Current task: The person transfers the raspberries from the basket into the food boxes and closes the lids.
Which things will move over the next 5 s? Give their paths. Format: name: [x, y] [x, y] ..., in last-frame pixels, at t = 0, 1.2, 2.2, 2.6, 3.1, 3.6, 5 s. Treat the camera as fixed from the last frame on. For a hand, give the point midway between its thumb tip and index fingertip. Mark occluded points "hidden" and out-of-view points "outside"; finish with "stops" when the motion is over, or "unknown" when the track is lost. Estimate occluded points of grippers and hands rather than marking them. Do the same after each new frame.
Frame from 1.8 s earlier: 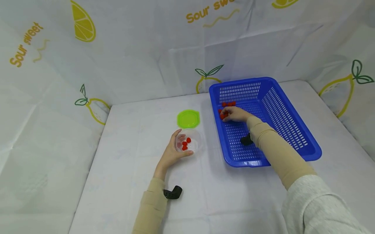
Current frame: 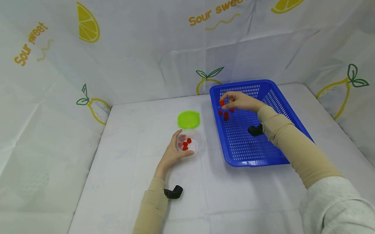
red raspberry: [222, 103] [185, 113] [187, 131] [189, 134] [192, 135] [197, 146] [197, 146]
right hand: [226, 105] [189, 114] [191, 132] [193, 135] [196, 136] [196, 136] [192, 129]

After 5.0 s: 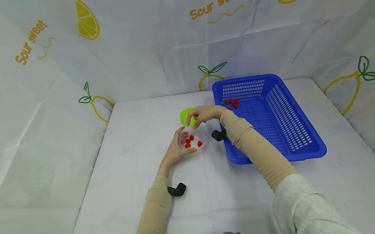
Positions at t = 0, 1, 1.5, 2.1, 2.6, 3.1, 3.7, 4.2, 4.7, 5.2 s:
right hand: [195, 127] [225, 97] [232, 102] [235, 111] [235, 113] [234, 113] [233, 115] [233, 115] [233, 114] [234, 111]

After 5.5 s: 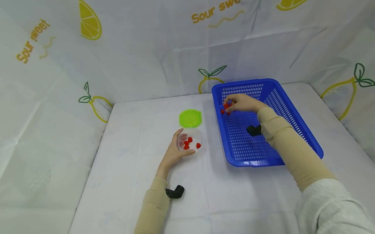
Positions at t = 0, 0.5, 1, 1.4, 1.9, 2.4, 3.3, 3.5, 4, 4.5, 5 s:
red raspberry: [226, 106] [216, 103] [200, 105] [190, 115] [189, 126] [192, 132] [197, 140] stops
right hand: [230, 108] [219, 105] [203, 108] [194, 117] [193, 127] [196, 134] [199, 138] [200, 138] [198, 138] [194, 138] [193, 124]

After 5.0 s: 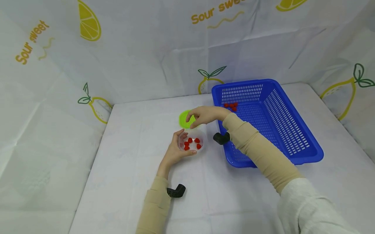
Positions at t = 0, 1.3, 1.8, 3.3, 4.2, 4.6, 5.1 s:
red raspberry: [222, 112] [222, 112] [222, 112] [224, 110] [222, 101] [213, 102] [199, 109]
right hand: [193, 125] [227, 97] [227, 108] [229, 110] [226, 102] [217, 103] [202, 108]

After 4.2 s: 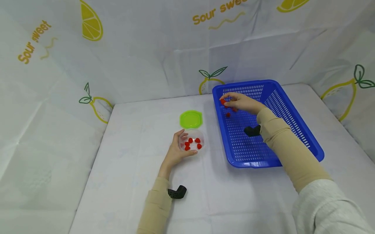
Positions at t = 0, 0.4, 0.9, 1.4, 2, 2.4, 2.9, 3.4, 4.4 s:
red raspberry: [223, 101] [214, 102] [200, 109] [189, 122] [191, 134] [192, 135] [192, 135] [194, 138] [194, 138]
right hand: [227, 102] [218, 103] [203, 108] [193, 122] [194, 134] [196, 135] [197, 136] [197, 136] [189, 132]

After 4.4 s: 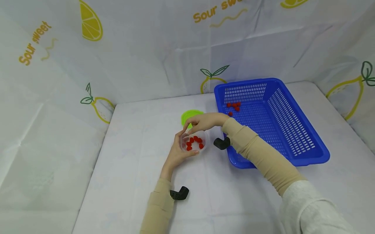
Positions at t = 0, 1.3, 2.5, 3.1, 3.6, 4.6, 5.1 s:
red raspberry: [230, 114] [230, 114] [230, 114] [230, 114] [230, 115] [229, 112] [228, 105]
right hand: [191, 132] [228, 97] [236, 113] [235, 114] [235, 115] [234, 112] [234, 106]

